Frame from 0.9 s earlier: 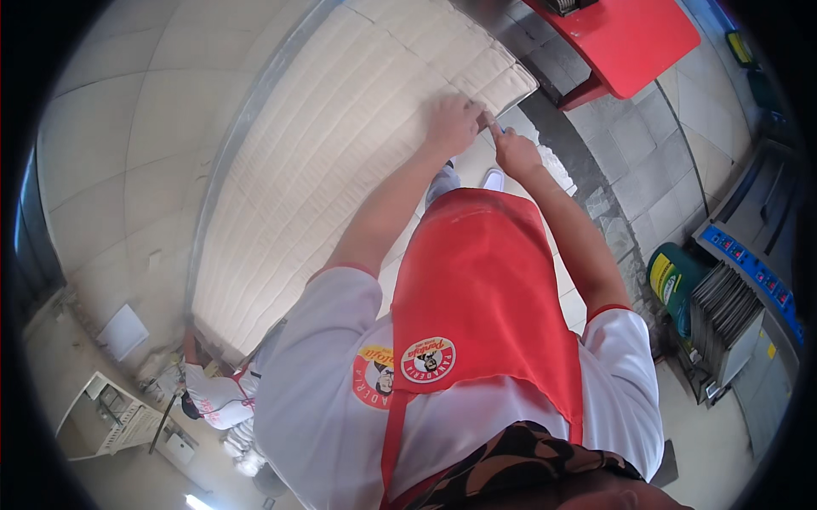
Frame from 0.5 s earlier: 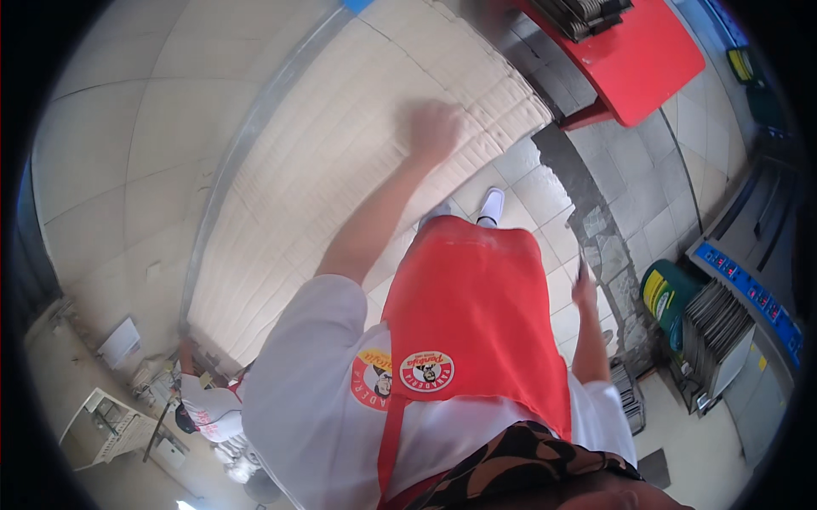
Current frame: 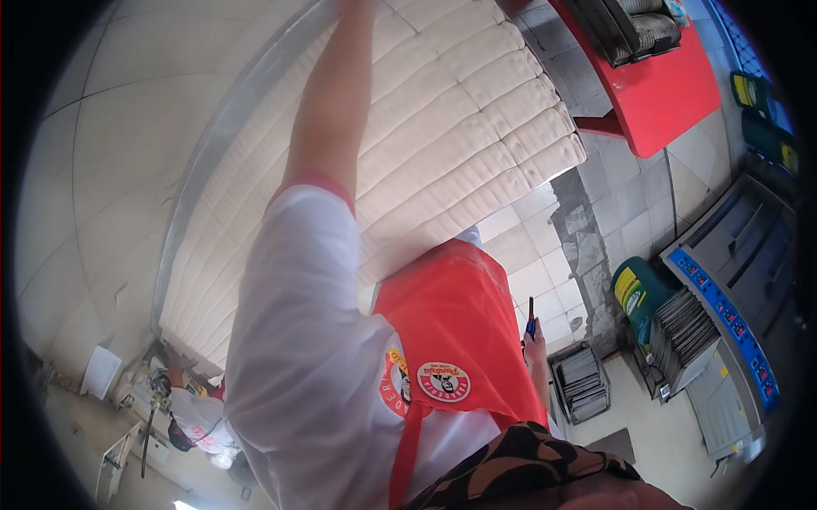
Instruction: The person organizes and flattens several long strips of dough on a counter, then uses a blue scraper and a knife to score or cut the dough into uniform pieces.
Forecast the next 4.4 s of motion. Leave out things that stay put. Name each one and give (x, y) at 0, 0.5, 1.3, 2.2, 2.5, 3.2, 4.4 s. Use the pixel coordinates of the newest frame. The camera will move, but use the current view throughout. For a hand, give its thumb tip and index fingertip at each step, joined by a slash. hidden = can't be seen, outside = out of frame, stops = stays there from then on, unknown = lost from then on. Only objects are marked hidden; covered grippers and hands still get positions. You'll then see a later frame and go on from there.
blue-handled knife: (531, 320) (587, 266) (347, 52) (399, 97) (415, 122) (456, 170) (545, 334)
blue plastic dough scraper: outside (335, 11) (327, 22) stops
left hand: outside (332, 15)/(320, 15) (315, 46)/(319, 40) (363, 77)/(373, 59) (379, 96)/(390, 78) (420, 141)/(433, 126) (397, 126)/(394, 112)
right hand: (528, 333)/(540, 317) (577, 286)/(592, 266) (385, 85)/(359, 50) (421, 132)/(405, 95) (438, 155)/(423, 120) (470, 199)/(465, 171) (539, 342)/(544, 340)

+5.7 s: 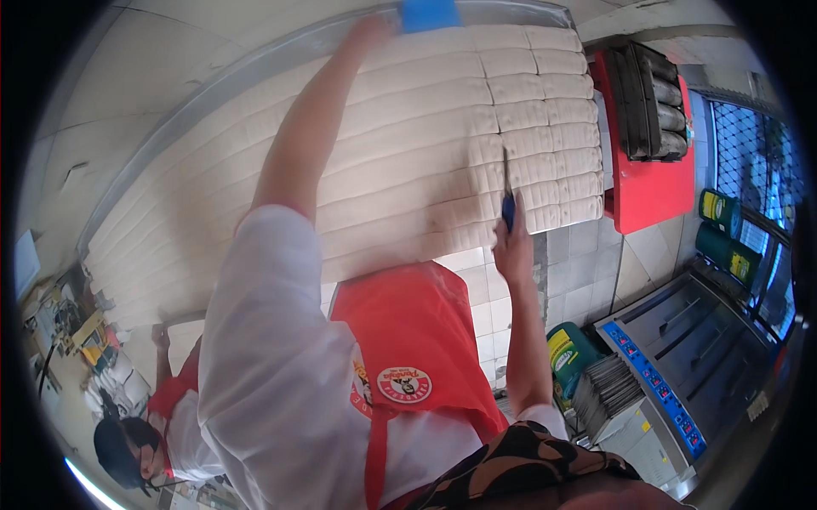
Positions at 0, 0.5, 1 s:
blue-handled knife: (507, 190) (405, 53) (424, 95)
left hand: (399, 29)/(387, 28) (393, 43)/(403, 33) (403, 77)/(419, 65)
right hand: (501, 221)/(516, 197) (418, 79)/(413, 45) (436, 131)/(431, 91)

